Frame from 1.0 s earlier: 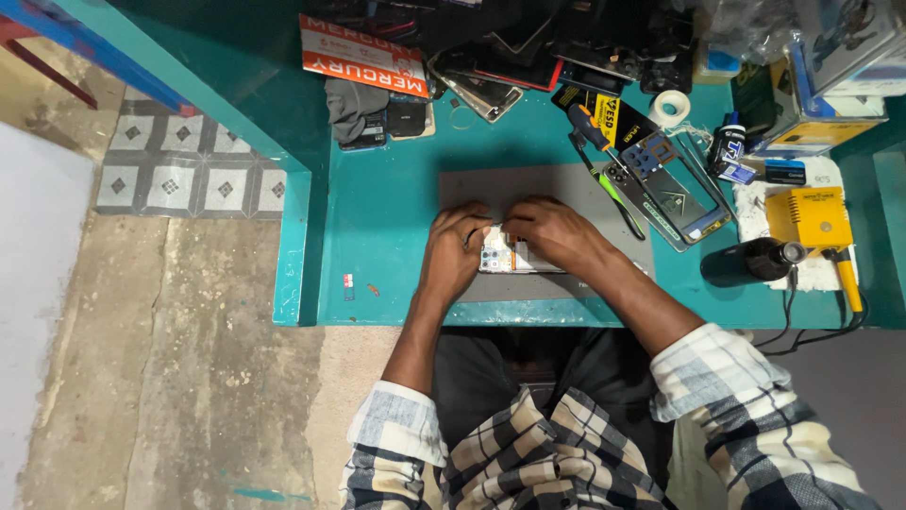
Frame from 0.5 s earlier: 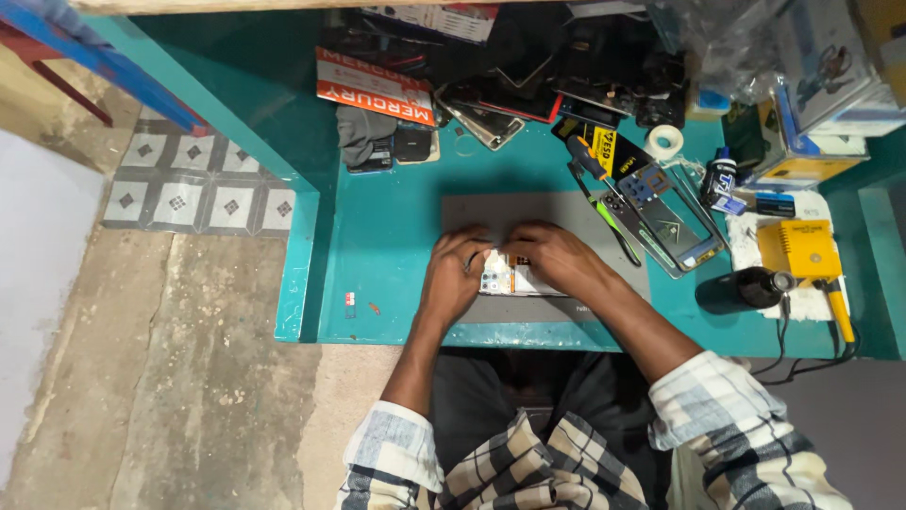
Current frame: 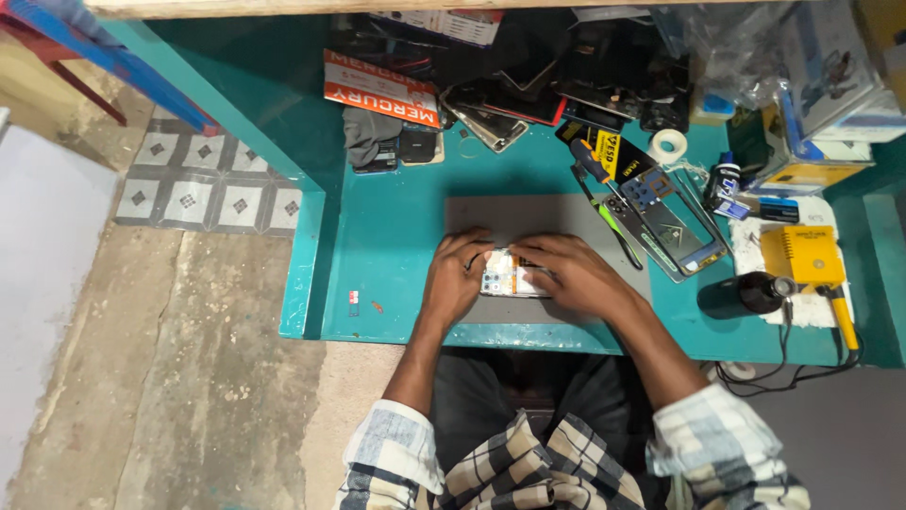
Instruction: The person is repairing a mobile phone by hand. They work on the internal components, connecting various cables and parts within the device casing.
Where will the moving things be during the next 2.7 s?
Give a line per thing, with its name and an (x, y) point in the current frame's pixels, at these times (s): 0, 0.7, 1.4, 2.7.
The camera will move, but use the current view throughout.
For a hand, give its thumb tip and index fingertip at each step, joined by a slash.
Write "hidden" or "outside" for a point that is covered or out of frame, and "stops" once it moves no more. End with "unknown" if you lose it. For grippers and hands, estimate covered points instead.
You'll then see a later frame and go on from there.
left hand: (484, 256)/(491, 245) (503, 290)/(488, 232) (492, 285)/(489, 235) (492, 283)/(490, 236)
right hand: (527, 280)/(512, 247) (539, 294)/(553, 223) (504, 302)/(501, 284) (503, 300)/(500, 276)

